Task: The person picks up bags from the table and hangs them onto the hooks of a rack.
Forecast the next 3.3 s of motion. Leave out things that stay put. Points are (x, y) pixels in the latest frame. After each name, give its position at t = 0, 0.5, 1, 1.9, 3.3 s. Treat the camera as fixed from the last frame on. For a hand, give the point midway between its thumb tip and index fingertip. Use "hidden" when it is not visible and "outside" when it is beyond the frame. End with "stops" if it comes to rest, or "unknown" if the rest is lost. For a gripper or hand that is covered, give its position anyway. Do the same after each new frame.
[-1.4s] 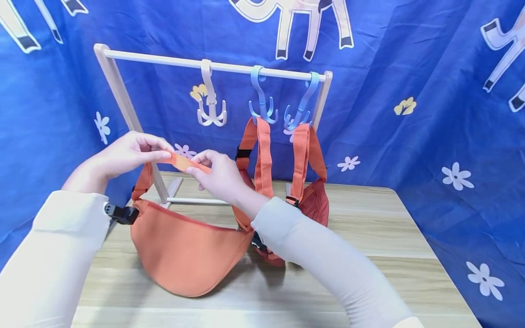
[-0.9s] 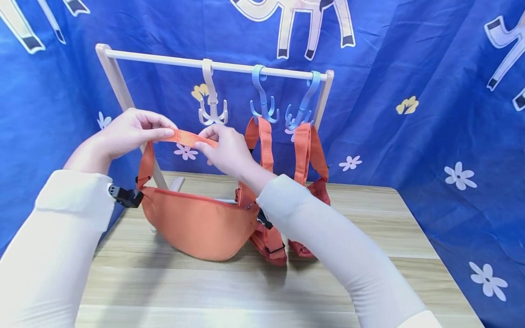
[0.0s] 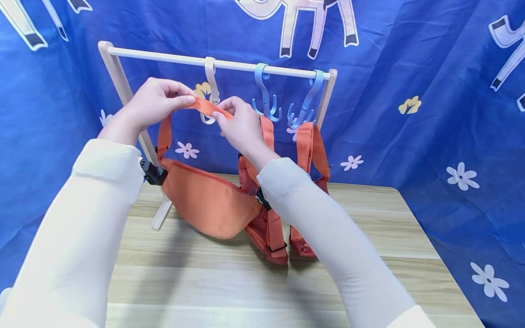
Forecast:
left hand: (182, 98) (189, 90) (186, 99) (177, 125) (180, 149)
right hand: (201, 111) (203, 111) (199, 119) (200, 130) (228, 141)

